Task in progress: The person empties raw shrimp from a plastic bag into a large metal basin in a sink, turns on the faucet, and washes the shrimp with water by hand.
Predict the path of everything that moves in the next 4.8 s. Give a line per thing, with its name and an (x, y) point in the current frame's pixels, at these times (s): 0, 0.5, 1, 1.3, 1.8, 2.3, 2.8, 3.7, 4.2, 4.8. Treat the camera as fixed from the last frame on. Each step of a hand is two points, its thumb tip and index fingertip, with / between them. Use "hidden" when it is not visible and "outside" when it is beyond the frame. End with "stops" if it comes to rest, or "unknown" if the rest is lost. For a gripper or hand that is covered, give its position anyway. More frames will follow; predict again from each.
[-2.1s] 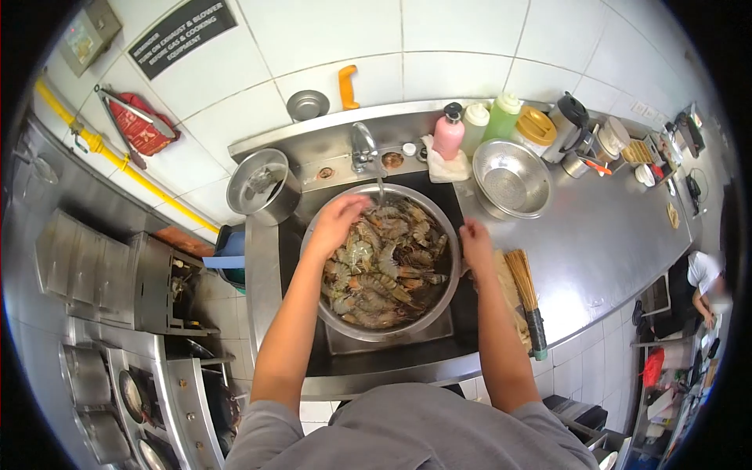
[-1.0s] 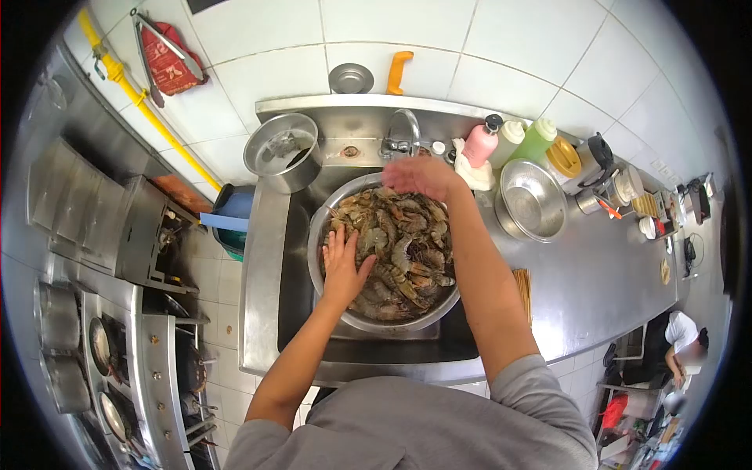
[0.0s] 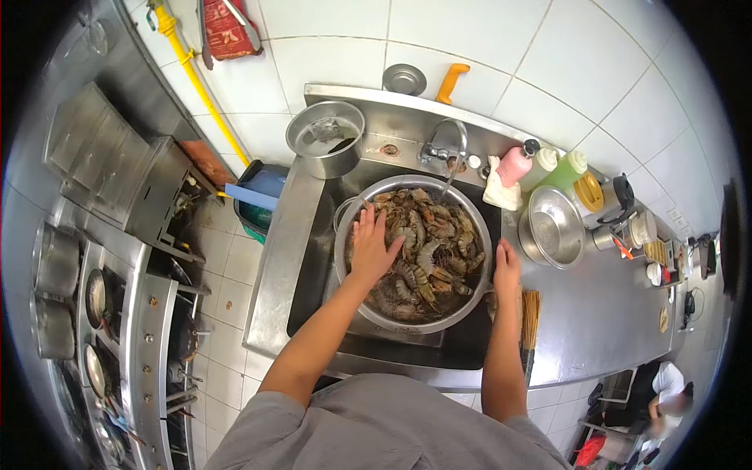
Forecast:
left hand: (401, 238)/(382, 211) (406, 232)/(387, 204) (414, 233)/(399, 208) stops
right hand: (500, 248)/(502, 241) (487, 271)/(482, 274) (494, 272)/(492, 272) (491, 272)/(490, 270) (492, 270)/(491, 269) (490, 266)/(491, 265) (489, 265)/(491, 262) (485, 263)/(488, 258) (481, 264)/(486, 257) (474, 260)/(481, 249)

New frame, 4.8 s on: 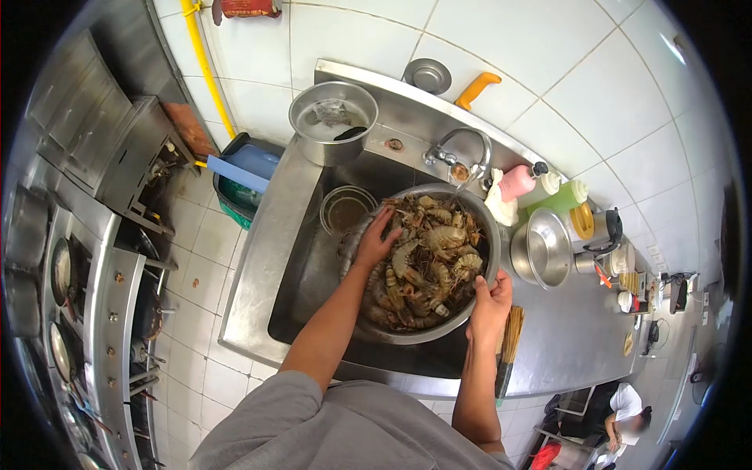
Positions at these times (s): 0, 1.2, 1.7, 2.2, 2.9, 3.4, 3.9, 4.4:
right hand: (479, 278)/(487, 268) (478, 280)/(487, 271) (480, 281)/(488, 272) (483, 283)/(490, 275) (485, 282)/(490, 275) (490, 289)/(485, 286) (483, 288)/(481, 284) (479, 295)/(474, 294)

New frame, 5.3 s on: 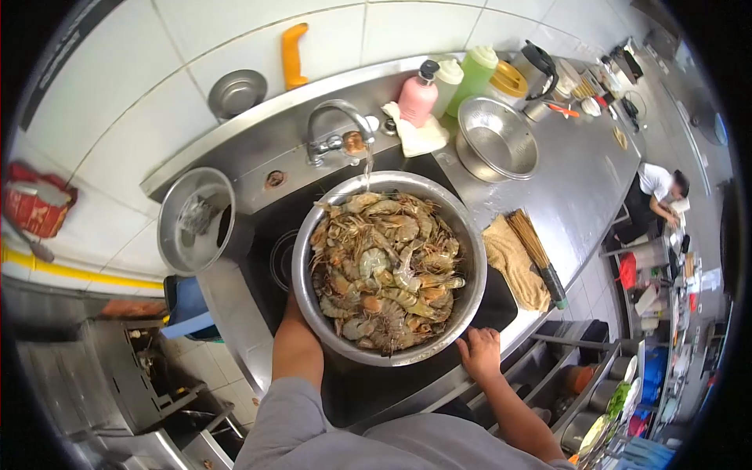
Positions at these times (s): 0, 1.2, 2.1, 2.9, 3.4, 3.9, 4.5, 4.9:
left hand: (307, 251)/(306, 246) (303, 250)/(300, 244) (310, 269)/(292, 251) (396, 123)/(386, 152) (395, 178)/(394, 171) (382, 279)/(358, 256) (348, 196)/(318, 186) (394, 215)/(376, 201)
right hand: (459, 341)/(467, 333) (455, 339)/(466, 335) (459, 353)/(462, 345) (506, 320)/(500, 313) (500, 282)/(498, 267) (465, 219)/(465, 200) (467, 223)/(468, 213) (465, 220)/(466, 212)

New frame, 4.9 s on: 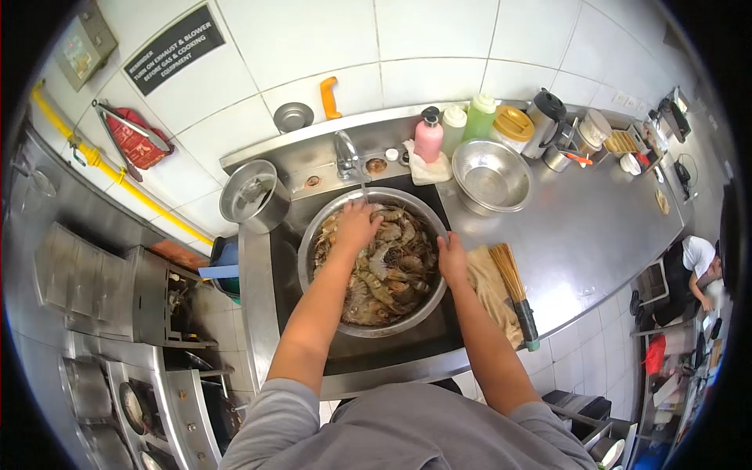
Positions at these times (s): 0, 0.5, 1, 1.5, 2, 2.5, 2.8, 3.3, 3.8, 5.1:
left hand: (380, 219)/(371, 207) (406, 242)/(400, 227) (382, 226)/(383, 218) (366, 154)/(369, 170) (375, 182)/(375, 182) (304, 248)/(308, 254) (299, 248)/(302, 252) (300, 250)/(293, 249) stops
right hand: (439, 237)/(447, 233) (439, 238)/(447, 234) (439, 240)/(446, 236) (440, 239)/(448, 235) (438, 235)/(448, 231) (433, 222)/(441, 217) (427, 228)/(435, 221) (424, 235)/(436, 235) stops

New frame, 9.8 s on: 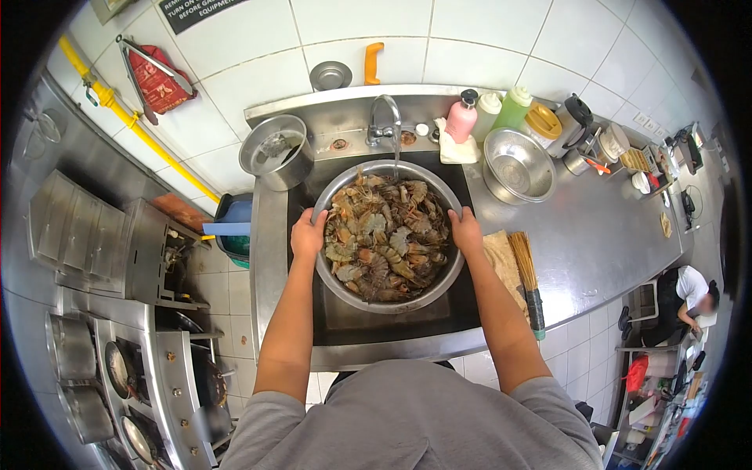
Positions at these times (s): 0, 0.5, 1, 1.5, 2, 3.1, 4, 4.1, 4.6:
right hand: (451, 210)/(462, 216) (451, 210)/(462, 217) (451, 210)/(462, 215) (451, 210)/(461, 216) (452, 210)/(461, 215) (452, 210)/(462, 215) (452, 210)/(462, 216) (454, 208)/(462, 216) (464, 243)/(462, 250)

